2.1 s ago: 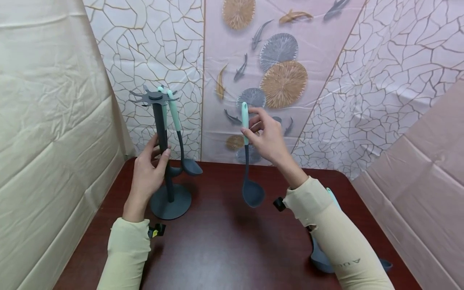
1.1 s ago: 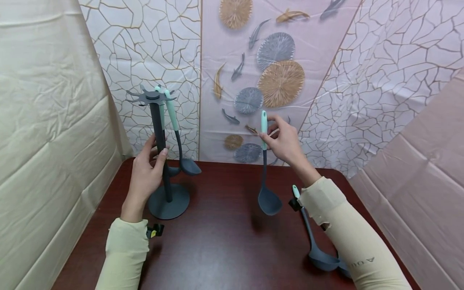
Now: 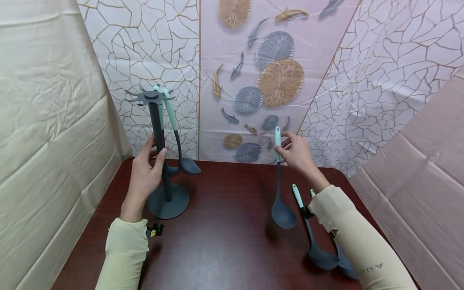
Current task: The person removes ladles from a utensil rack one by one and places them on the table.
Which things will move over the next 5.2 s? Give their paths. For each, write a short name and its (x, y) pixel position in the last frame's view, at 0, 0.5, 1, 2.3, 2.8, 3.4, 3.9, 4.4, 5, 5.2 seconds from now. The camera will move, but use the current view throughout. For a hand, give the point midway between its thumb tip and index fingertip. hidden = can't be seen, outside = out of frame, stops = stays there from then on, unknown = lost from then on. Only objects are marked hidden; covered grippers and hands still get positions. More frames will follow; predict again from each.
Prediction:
gray ladle with mint handle: (279, 181) (282, 192) (282, 201) (285, 220) (284, 223) (284, 227) stops
right hand: (280, 140) (282, 151) (283, 160) (282, 180) (282, 186) (281, 190) (280, 191) (280, 191) (281, 189) (283, 187)

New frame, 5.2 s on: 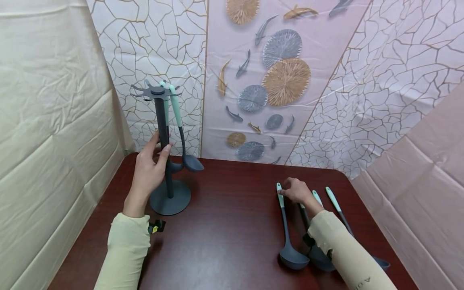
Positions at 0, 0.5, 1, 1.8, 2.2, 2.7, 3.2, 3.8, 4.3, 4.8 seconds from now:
right hand: (285, 187) (285, 172) (279, 157) (265, 144) (256, 138) (242, 132) (223, 131) (211, 119) (198, 116) (183, 115)

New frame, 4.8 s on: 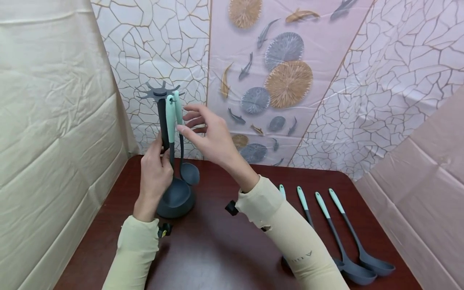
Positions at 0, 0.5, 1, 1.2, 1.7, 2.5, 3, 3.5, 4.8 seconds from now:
gray ladle with mint handle: (172, 153) (170, 155) (171, 155) (173, 157) (179, 157) (193, 157) (201, 157) (218, 164) (243, 185)
right hand: (187, 118) (178, 120) (176, 122) (176, 122) (179, 121) (191, 120) (201, 120) (219, 125) (247, 143)

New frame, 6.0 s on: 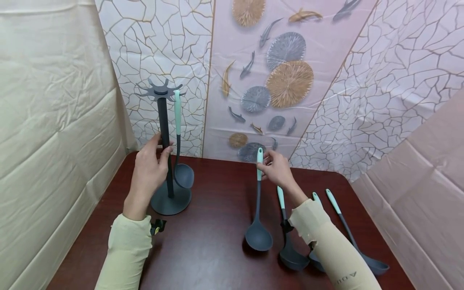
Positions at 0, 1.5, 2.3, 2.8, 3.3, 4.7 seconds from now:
gray ladle with mint handle: (259, 201) (264, 217) (263, 222) (262, 224) stops
right hand: (263, 161) (266, 178) (265, 183) (263, 187) stops

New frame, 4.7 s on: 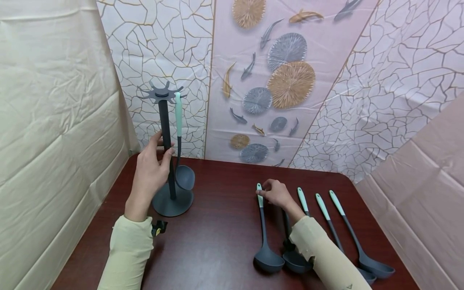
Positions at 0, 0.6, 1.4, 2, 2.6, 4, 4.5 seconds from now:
right hand: (264, 188) (262, 180) (257, 172) (253, 168) (243, 159) (209, 129) (196, 120)

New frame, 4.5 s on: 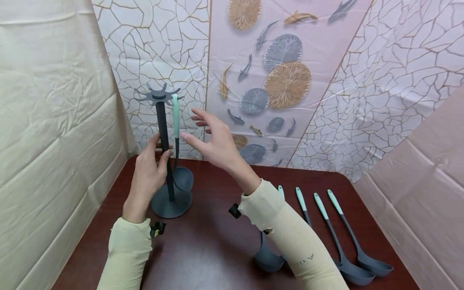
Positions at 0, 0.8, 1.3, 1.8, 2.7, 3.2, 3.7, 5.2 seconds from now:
gray ladle with mint handle: (177, 145) (177, 146) (181, 149) (186, 150) (189, 150) (192, 148) (194, 150) (212, 163)
right hand: (193, 121) (182, 120) (182, 122) (186, 120) (188, 120) (193, 119) (195, 121) (216, 132)

